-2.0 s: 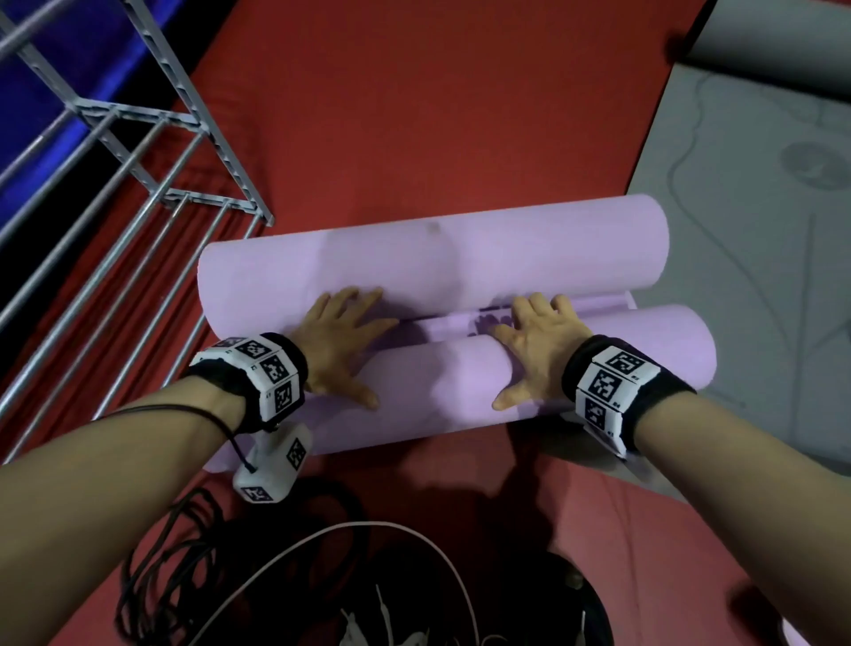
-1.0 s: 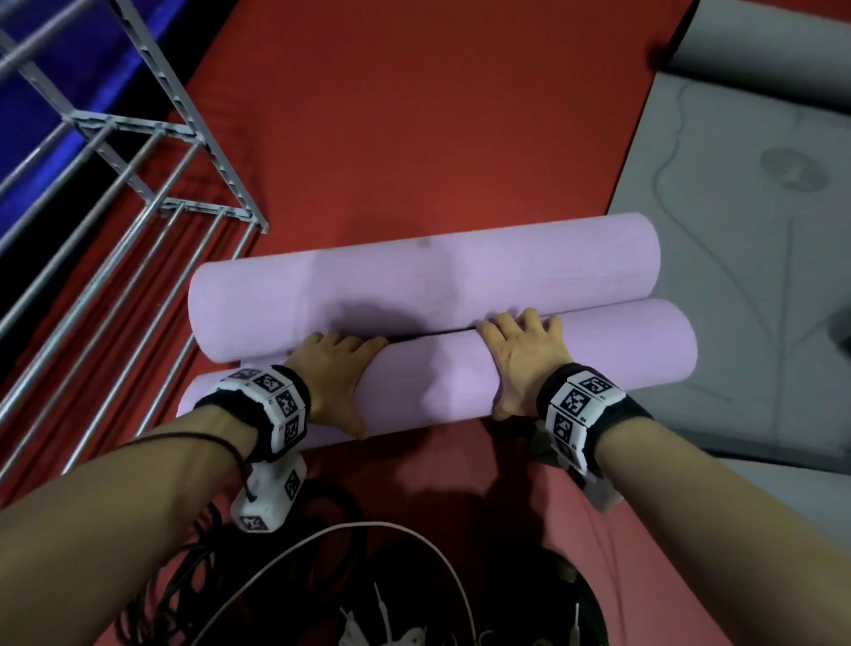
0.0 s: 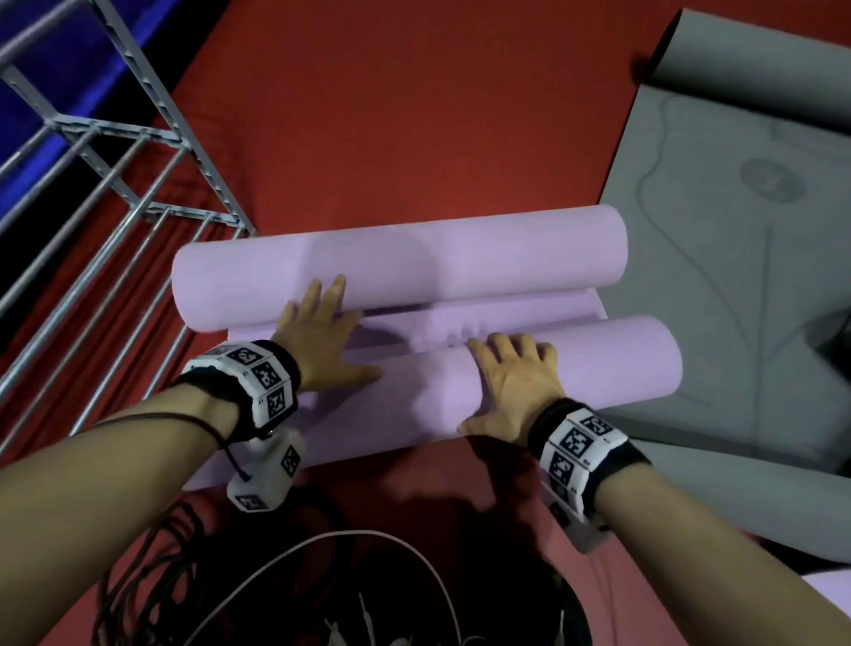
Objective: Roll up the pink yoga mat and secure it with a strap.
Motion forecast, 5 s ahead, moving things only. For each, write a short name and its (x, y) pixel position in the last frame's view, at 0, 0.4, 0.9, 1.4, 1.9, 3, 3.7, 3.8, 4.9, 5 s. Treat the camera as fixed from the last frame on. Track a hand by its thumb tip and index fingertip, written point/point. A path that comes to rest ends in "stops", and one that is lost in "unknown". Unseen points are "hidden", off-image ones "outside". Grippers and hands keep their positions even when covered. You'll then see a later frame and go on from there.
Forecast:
pink yoga mat: (425, 336) (423, 331) (424, 332) (427, 367) (426, 340) (419, 309) (431, 363) (430, 356) (426, 325) (426, 323)
left hand: (382, 372)/(364, 312) (383, 435)/(379, 329) (376, 420)/(385, 333) (382, 402)/(378, 343) (379, 343)/(366, 289) (363, 394)/(374, 296) (346, 436)/(367, 349) (346, 421)/(364, 329) (353, 393)/(349, 290) (347, 384)/(350, 286)
right hand: (459, 425)/(473, 338) (447, 384)/(470, 321) (487, 413)/(475, 326) (482, 463)/(478, 360) (470, 403)/(461, 328) (489, 375)/(480, 289) (478, 448)/(485, 348) (465, 428)/(485, 336) (482, 383)/(489, 284) (487, 380)/(489, 283)

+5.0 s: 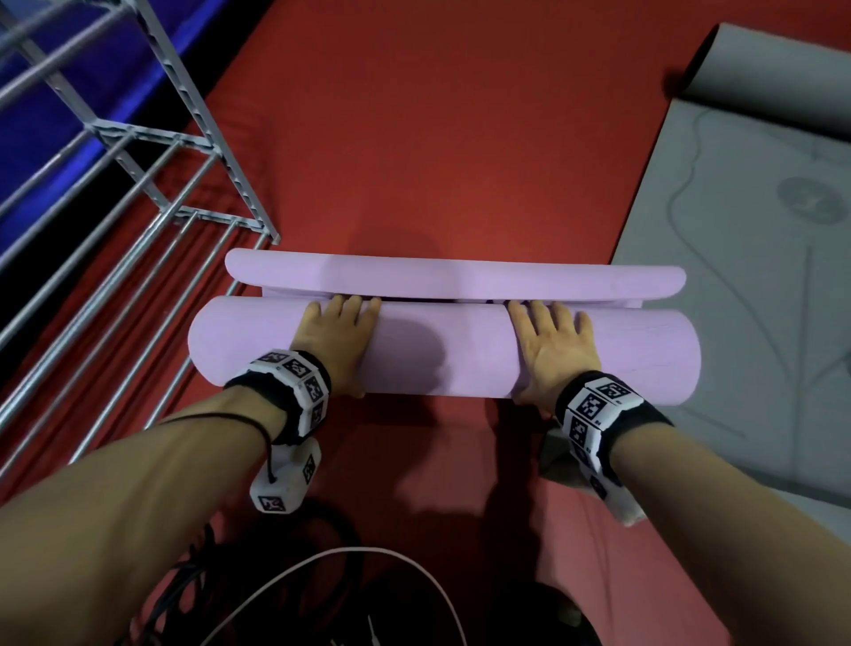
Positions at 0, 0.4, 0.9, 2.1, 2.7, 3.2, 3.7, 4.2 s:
pink yoga mat: (447, 337) (443, 368) (450, 383) (452, 402) (452, 377) (443, 390) (439, 406) (456, 394)
left hand: (364, 396)/(372, 296) (347, 445)/(352, 353) (358, 430)/(389, 336) (368, 444)/(394, 345) (373, 391)/(381, 327) (368, 423)/(378, 334) (368, 457)/(370, 363) (359, 441)/(395, 369)
right hand: (508, 398)/(513, 298) (529, 431)/(520, 333) (528, 430)/(526, 340) (513, 466)/(515, 354) (510, 413)/(510, 329) (472, 439)/(488, 351) (456, 450)/(470, 351) (484, 328)/(478, 324)

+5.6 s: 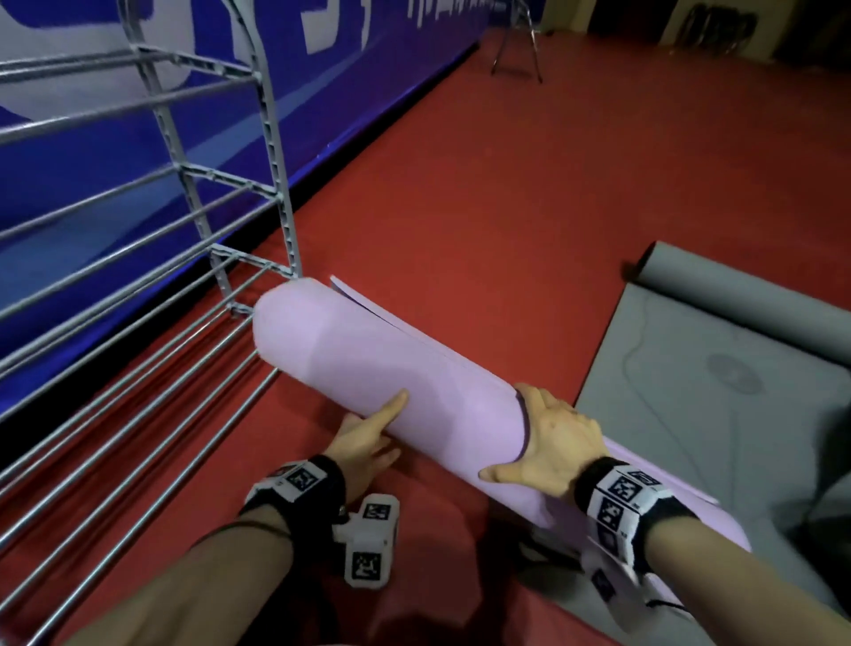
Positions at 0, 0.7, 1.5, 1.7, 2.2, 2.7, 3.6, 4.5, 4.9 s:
pink yoga mat: (465, 417) (484, 238) (499, 357) (495, 364) (513, 348) (496, 365) (434, 408) (427, 455) (471, 446)
left hand: (407, 390)/(391, 396) (482, 386)/(387, 240) outside unknown
right hand: (481, 471)/(512, 382) (497, 325)/(580, 192) (493, 337)/(607, 210) (483, 333)/(602, 219) (487, 293)/(602, 176) (454, 302)/(611, 167) (353, 405)/(534, 205) (330, 427)/(504, 220) (405, 405)/(576, 221)

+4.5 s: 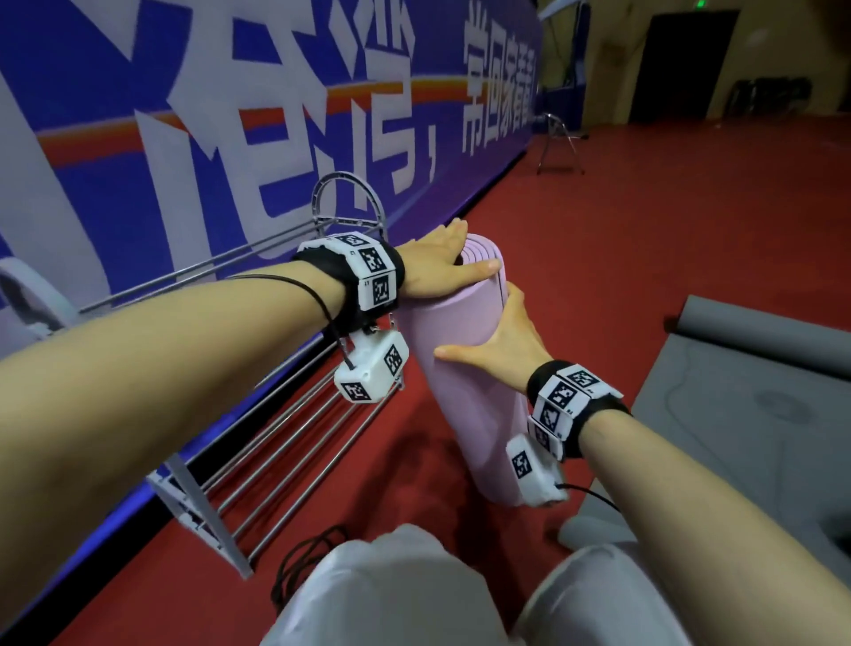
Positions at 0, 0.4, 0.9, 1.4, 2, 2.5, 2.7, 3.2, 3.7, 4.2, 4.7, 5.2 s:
pink yoga mat: (472, 369) (490, 368) (524, 332) (498, 301) (508, 316) (501, 331) (508, 344) (506, 365) (518, 366) (515, 358) (522, 346) (548, 352)
black elastic loop strap: hidden hidden hidden hidden hidden (396, 487) (395, 417) (475, 286) (507, 305) (489, 285) (485, 272) (532, 267)
left hand: (493, 267)/(460, 225) (526, 261)/(493, 219) (365, 469)/(368, 470) (388, 529)/(387, 520) (388, 549)/(385, 533) (396, 465)/(391, 480) (399, 383)/(399, 394) (469, 248)/(499, 230) (536, 282)/(541, 263) (545, 273)/(509, 246) (552, 289)/(509, 236) (564, 292)/(560, 240)
right hand: (438, 350)/(498, 284) (462, 344)/(527, 282) (515, 312)/(580, 284) (489, 287)/(544, 266) (498, 295)/(560, 269) (485, 296)/(551, 263) (493, 306)/(564, 273) (478, 336)/(562, 290) (492, 333)/(579, 291) (495, 329)/(569, 271) (498, 329)/(565, 273) (542, 297)/(609, 268)

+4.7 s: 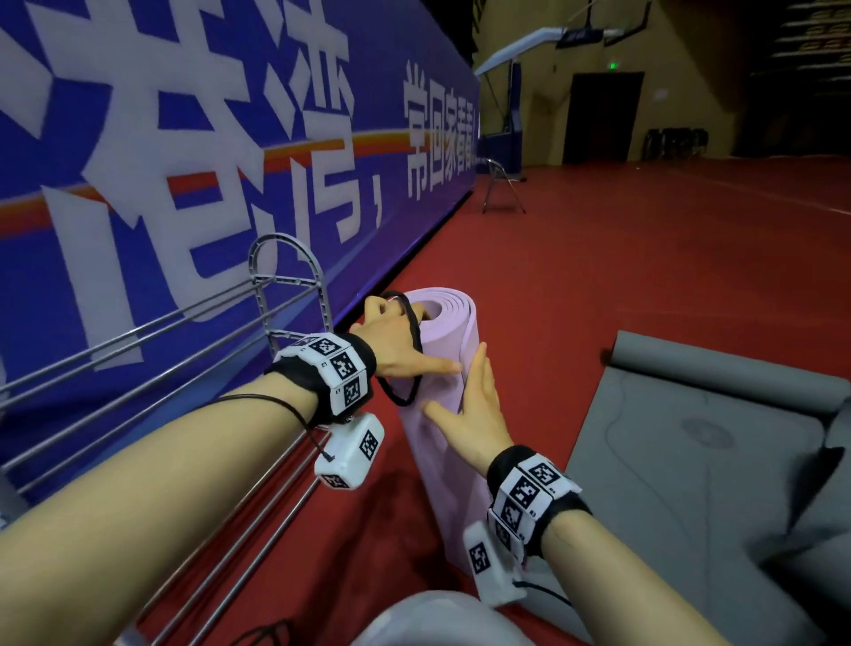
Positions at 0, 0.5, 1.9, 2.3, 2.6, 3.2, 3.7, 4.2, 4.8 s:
pink yoga mat: (445, 420) (470, 423) (457, 410) (458, 412) (457, 412) (451, 410) (476, 399) (487, 400) (471, 381)
black elastic loop strap: (407, 349) (450, 343) (485, 364) (502, 393) (483, 382) (466, 365) (483, 375) (484, 377) (453, 299)
left hand: (467, 367)/(430, 310) (476, 371)/(476, 313) (462, 377)/(451, 349) (463, 393)/(451, 364) (455, 372)/(453, 338) (454, 370)/(387, 309) (473, 366)/(428, 308) (457, 409)/(419, 352) (466, 481)/(449, 456)
right hand: (422, 403)/(483, 343) (462, 370)/(523, 338) (480, 316)/(481, 322) (506, 352)/(498, 356) (519, 358)/(510, 361) (464, 418)/(485, 374) (483, 369)/(516, 322) (488, 460)/(511, 395) (471, 467)/(507, 447)

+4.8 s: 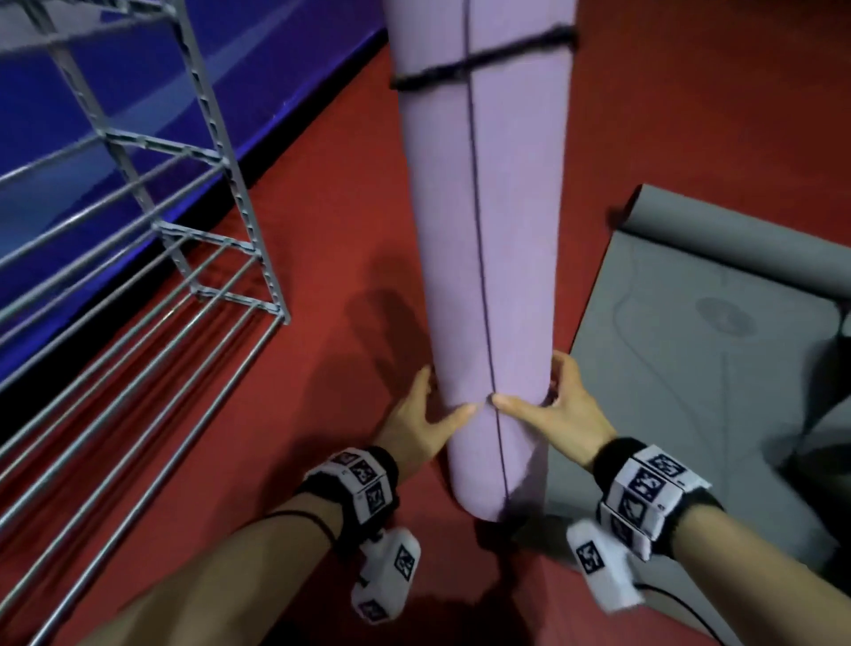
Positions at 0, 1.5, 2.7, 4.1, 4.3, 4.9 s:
pink yoga mat: (489, 246) (374, 385) (421, 362) (426, 295) (447, 267) (404, 207)
black elastic loop strap: (484, 60) (353, 260) hidden hidden hidden hidden
black elastic loop strap: hidden hidden (408, 287) (441, 296) (450, 284) (407, 228)
left hand: (472, 409)/(441, 364) (274, 616)/(268, 594) (342, 317)/(432, 247) (414, 250)/(414, 182) (434, 227)/(425, 155) (364, 122)/(337, 77)
right hand: (492, 398)/(536, 355) (385, 494)/(334, 436) (449, 314)/(435, 228) (505, 361)/(519, 335) (459, 380)/(535, 299) (422, 340)/(489, 181)

